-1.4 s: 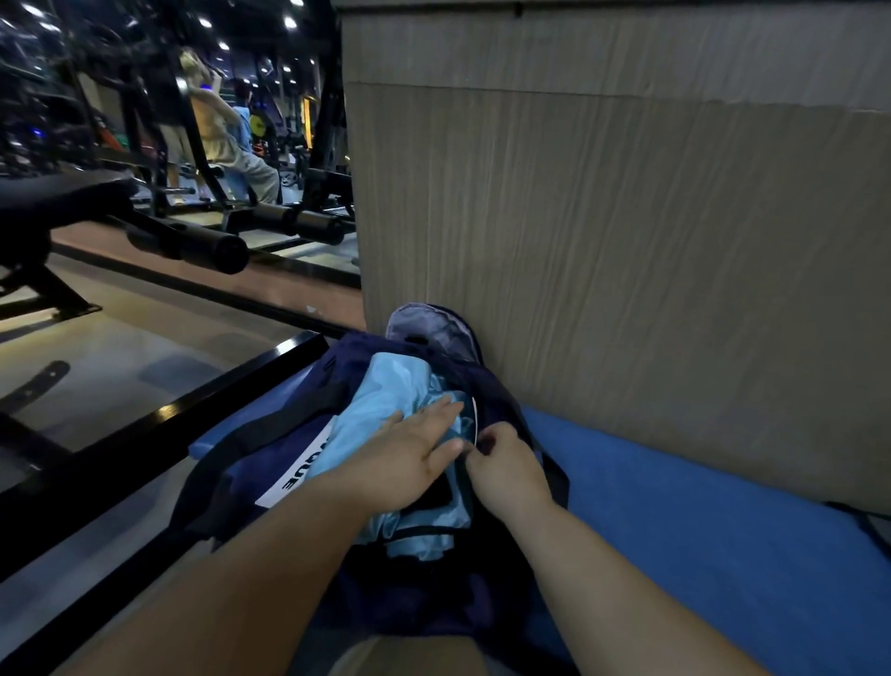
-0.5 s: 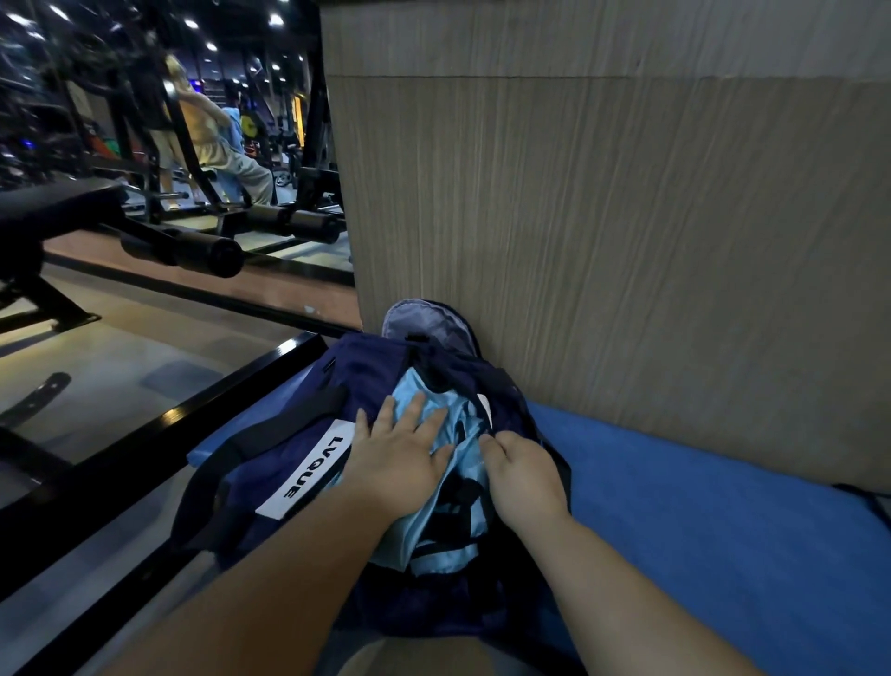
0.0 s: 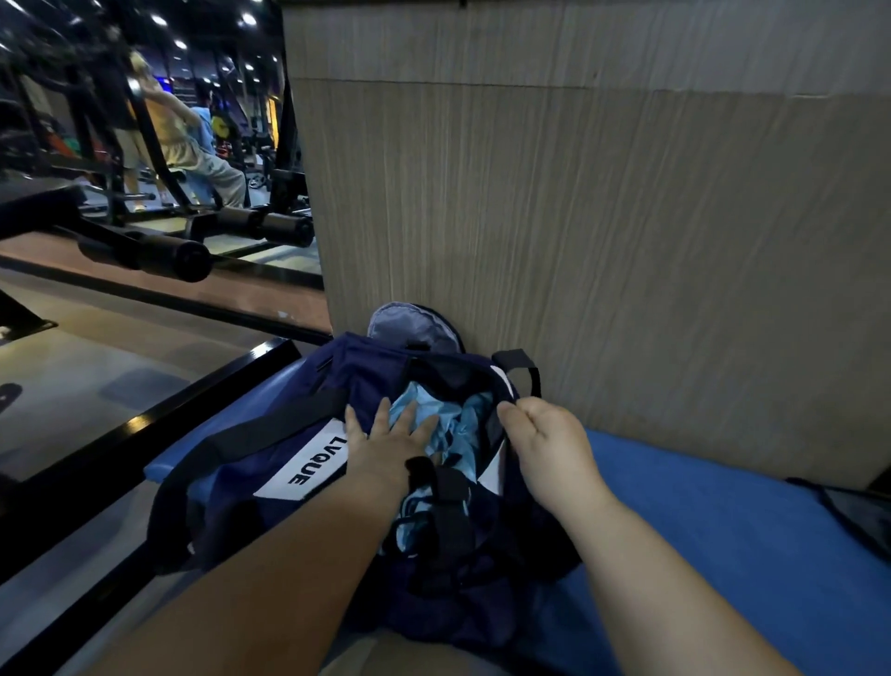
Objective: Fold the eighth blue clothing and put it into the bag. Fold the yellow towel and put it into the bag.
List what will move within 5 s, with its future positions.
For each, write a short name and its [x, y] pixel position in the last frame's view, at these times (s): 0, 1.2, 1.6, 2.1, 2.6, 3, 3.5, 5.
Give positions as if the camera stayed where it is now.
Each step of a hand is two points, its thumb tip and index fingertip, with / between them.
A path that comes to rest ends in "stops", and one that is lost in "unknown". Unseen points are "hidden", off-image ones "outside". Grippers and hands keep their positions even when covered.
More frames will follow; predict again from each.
light blue clothing: [445, 446] [405, 456] stops
navy duffel bag: [390, 488] [634, 642] stops
yellow and gray towel: [856, 516] [856, 516] outside outside outside outside outside outside
left hand: [437, 450]/[431, 408] [727, 572]/[699, 505] [832, 668]/[749, 566] [828, 631]/[743, 538] [750, 593]/[743, 576] [678, 556]/[680, 534] [713, 593]/[711, 563] [675, 348]/[671, 369]
right hand: [502, 403]/[531, 443] [751, 563]/[750, 552] outside [794, 650]/[782, 594] [820, 634]/[808, 580] outside outside outside

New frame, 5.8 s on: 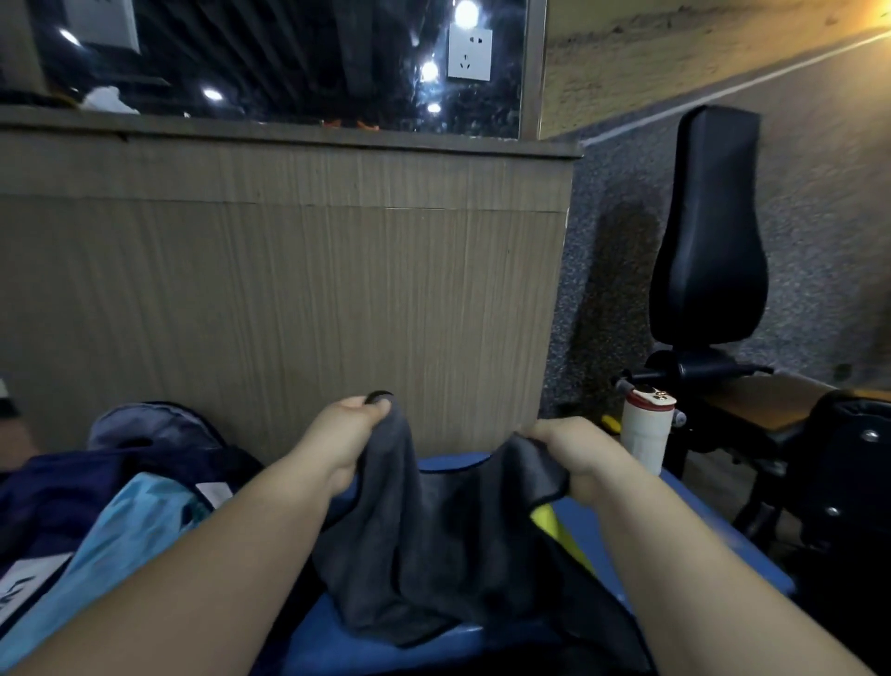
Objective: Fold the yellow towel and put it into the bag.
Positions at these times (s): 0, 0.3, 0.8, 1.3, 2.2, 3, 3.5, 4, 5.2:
yellow and gray towel: [459, 537] [445, 555] [451, 560] [457, 565] [412, 484] [472, 475] [465, 436] [487, 536] [476, 516]
left hand: [388, 401]/[394, 407] [427, 439]/[441, 437] [460, 500]/[440, 436] [427, 460]/[438, 447] [358, 351]/[375, 349] [332, 359]/[347, 352] [350, 344]/[364, 336] [392, 434]/[392, 436] [430, 579]/[432, 565]
right hand: [518, 438]/[517, 448] [466, 438]/[456, 435] [448, 441]/[442, 441] [426, 449]/[448, 456] [496, 468]/[512, 464] [530, 327]/[543, 318] [586, 334]/[596, 320] [549, 413]/[559, 405] [555, 545]/[571, 542]

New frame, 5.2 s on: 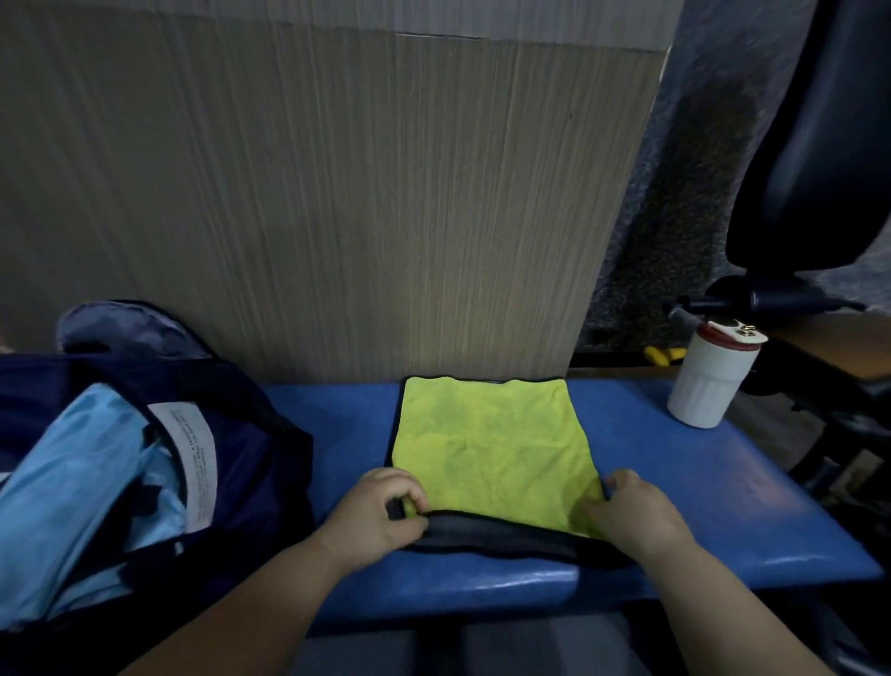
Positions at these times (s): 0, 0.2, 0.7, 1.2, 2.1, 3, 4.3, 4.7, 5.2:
yellow and gray towel: [494, 460] [493, 461] [496, 466] [492, 467] [500, 504] [484, 483] [494, 484] [476, 485] [438, 475]
left hand: [434, 528]/[437, 514] [435, 518]/[433, 516] [375, 512]/[409, 523] [398, 532]/[420, 514] [410, 464]/[408, 462] [401, 409]/[396, 406] [492, 479]/[479, 440] [460, 426]/[472, 432] [429, 389]/[464, 428]
right hand: [587, 498]/[605, 496] [586, 489]/[603, 489] [581, 498]/[608, 494] [590, 536]/[590, 519] [588, 474]/[603, 485] [576, 426]/[580, 441] [554, 478]/[565, 469] [516, 458]/[515, 428] [436, 445]/[448, 408]

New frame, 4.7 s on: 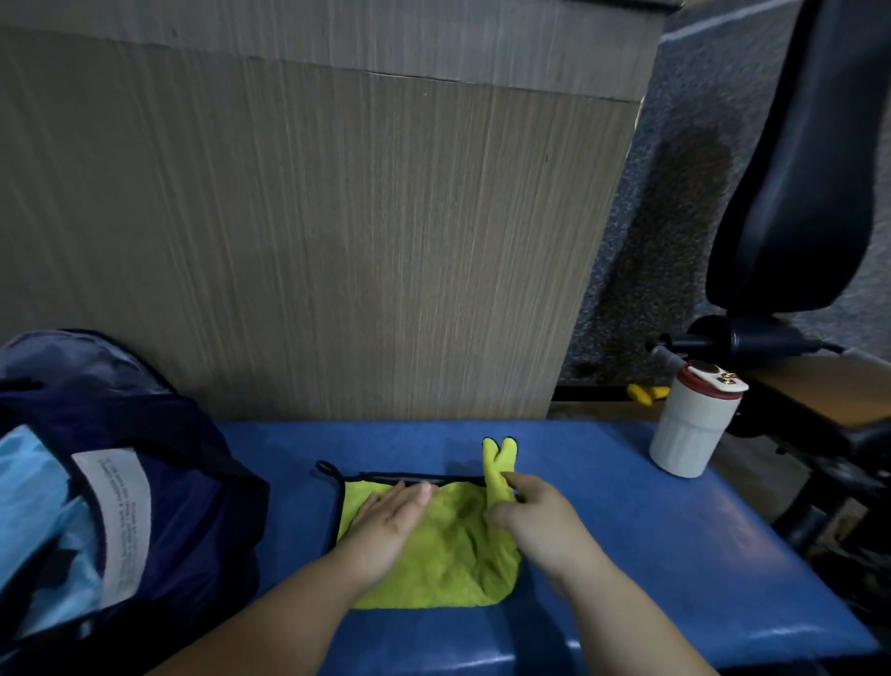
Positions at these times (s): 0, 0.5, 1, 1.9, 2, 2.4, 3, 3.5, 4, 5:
navy duffel bag: [106, 523] [106, 523] [106, 523] [106, 523] [106, 523] [106, 523] [106, 523] outside outside [123, 568]
yellow and gray towel: [443, 544] [399, 533] [382, 524] [391, 538] [386, 538] [365, 514] outside outside outside [60, 512]
left hand: [425, 479]/[443, 480] [394, 436]/[433, 478] [337, 489]/[330, 455] [377, 516]/[369, 477] [375, 517]/[365, 479] [344, 466]/[328, 455] outside outside [63, 502]/[42, 437] [9, 497]/[17, 449]
right hand: [485, 516]/[488, 479] [398, 500]/[415, 457] [361, 563]/[382, 495] [391, 535]/[404, 517] [392, 528]/[398, 506] [382, 506]/[373, 478] [56, 461]/[51, 458] [53, 508]/[120, 485] [152, 464]/[168, 504] [164, 457]/[180, 443]

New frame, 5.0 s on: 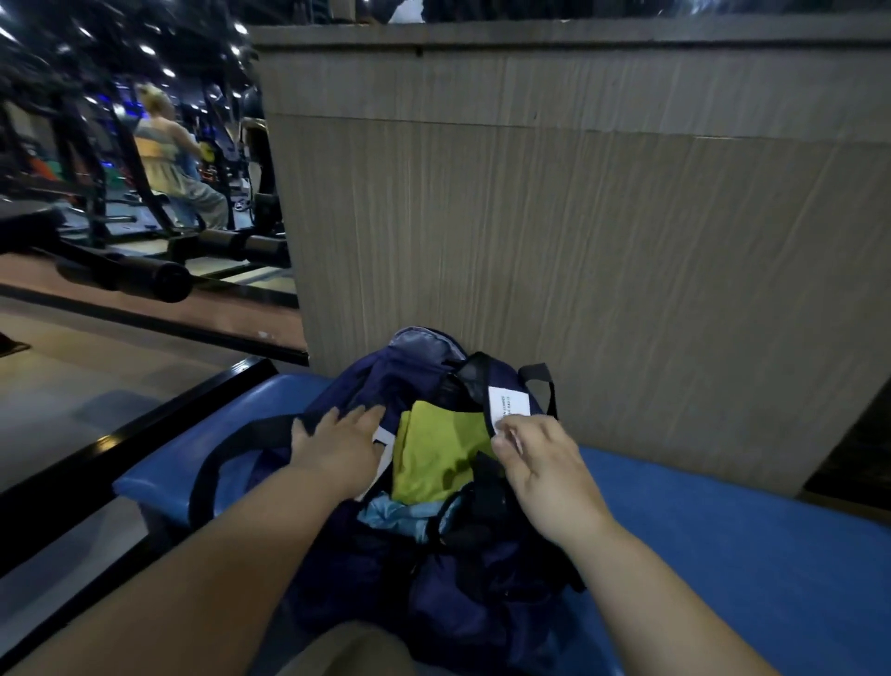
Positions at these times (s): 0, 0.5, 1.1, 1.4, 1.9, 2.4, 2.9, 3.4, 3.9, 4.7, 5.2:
navy duffel bag: [425, 509] [418, 506] [410, 514] [418, 516] [423, 512] [430, 500] [427, 508] [439, 503] [533, 511] [538, 510] [547, 518]
yellow and gray towel: [439, 450] [439, 450] [439, 450] [439, 450] [447, 472] [476, 446] [661, 452] stops
left hand: [381, 435]/[379, 403] [394, 469]/[380, 423] [376, 462]/[365, 459] [394, 381]/[385, 397] [470, 471]/[455, 429] [459, 508]/[455, 425] [415, 431]/[419, 411] [431, 449]/[426, 439] [597, 559]/[583, 520] [599, 499]/[588, 449] [678, 544]/[640, 471]
right hand: [496, 437]/[493, 428] [433, 485]/[446, 452] [424, 505]/[428, 459] [420, 500]/[429, 456] [497, 536]/[517, 497] [544, 474]/[550, 484] [479, 518]/[499, 501] [498, 563]/[493, 554] [789, 493]/[739, 470] [779, 517]/[764, 522] [801, 516]/[780, 519]

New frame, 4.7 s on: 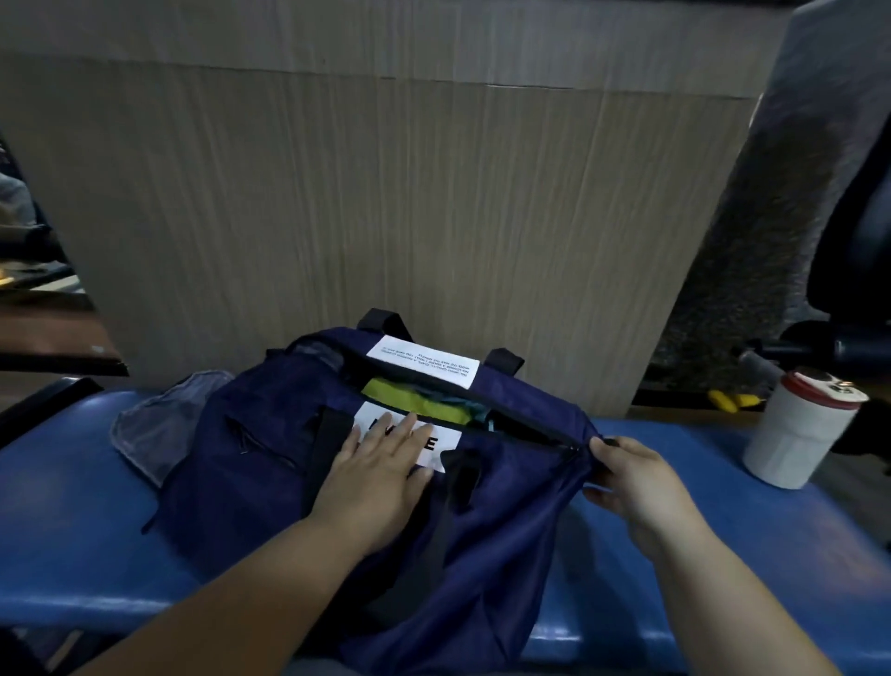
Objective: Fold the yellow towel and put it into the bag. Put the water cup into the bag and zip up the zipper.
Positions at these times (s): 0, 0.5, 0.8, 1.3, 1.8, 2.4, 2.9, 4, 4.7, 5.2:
navy duffel bag: [383, 488] [391, 494] [451, 502] [449, 495] [467, 464] [467, 464] [467, 464] [467, 464] [472, 472] [473, 479]
white cup with red-rimmed lid: [799, 429] [799, 429] [799, 429] [799, 429] [806, 426] [802, 419] [773, 424] [276, 357] [289, 440] [251, 460]
left hand: [430, 464]/[431, 415] [494, 492]/[476, 427] [535, 541]/[530, 469] [583, 528]/[580, 476] [594, 457]/[617, 404] [800, 459]/[761, 408] [787, 466]/[728, 419] [331, 352]/[289, 335] [324, 449]/[287, 433] [205, 436]/[182, 452]
right hand: [591, 442]/[580, 449] [610, 436]/[595, 443] [667, 432]/[651, 440] [694, 455]/[691, 450] [788, 425]/[884, 438] [754, 433]/[843, 431] [732, 457]/[756, 433] [299, 457]/[329, 361] [326, 454]/[337, 444] [330, 451]/[339, 446]

